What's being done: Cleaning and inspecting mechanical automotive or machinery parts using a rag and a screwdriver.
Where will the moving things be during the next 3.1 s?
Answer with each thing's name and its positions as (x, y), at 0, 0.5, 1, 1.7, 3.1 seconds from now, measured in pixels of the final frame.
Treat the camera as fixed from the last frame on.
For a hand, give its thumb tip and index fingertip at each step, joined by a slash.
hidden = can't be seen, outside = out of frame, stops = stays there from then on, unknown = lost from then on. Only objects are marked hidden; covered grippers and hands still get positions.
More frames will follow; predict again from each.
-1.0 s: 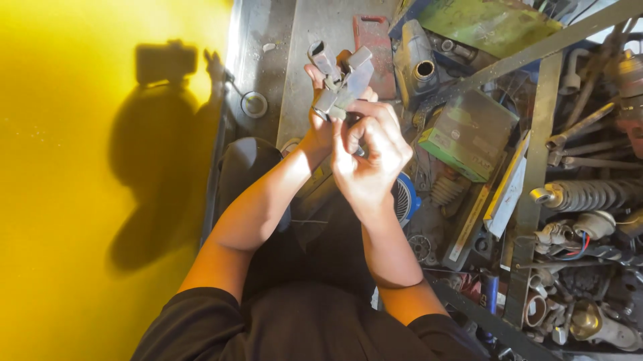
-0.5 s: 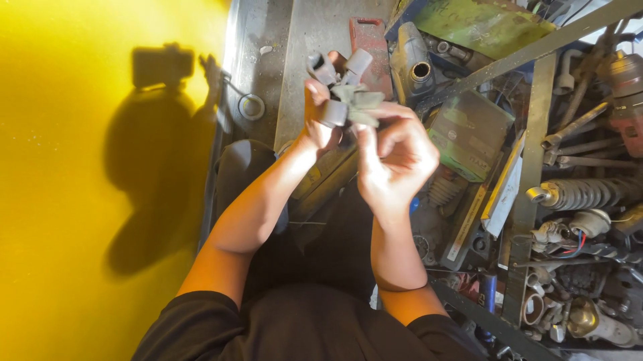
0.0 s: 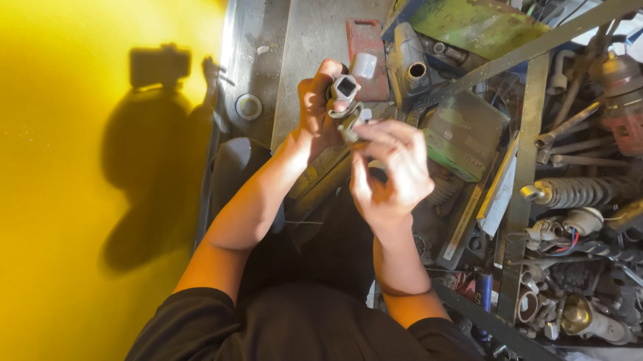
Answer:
bunch of metal socket wrenches: (347, 88) (353, 117) (368, 124) (375, 132) (378, 108)
small grey-green rag: (352, 124) (388, 88) (403, 85) (386, 117) (406, 88)
left hand: (344, 110)/(345, 90) (350, 127)/(350, 98) (380, 142)/(365, 103) (386, 152)/(380, 111) (369, 94)/(373, 100)
right hand: (353, 149)/(361, 150) (393, 104)/(407, 109) (403, 115)/(414, 118) (404, 125)/(420, 130) (396, 116)/(412, 117)

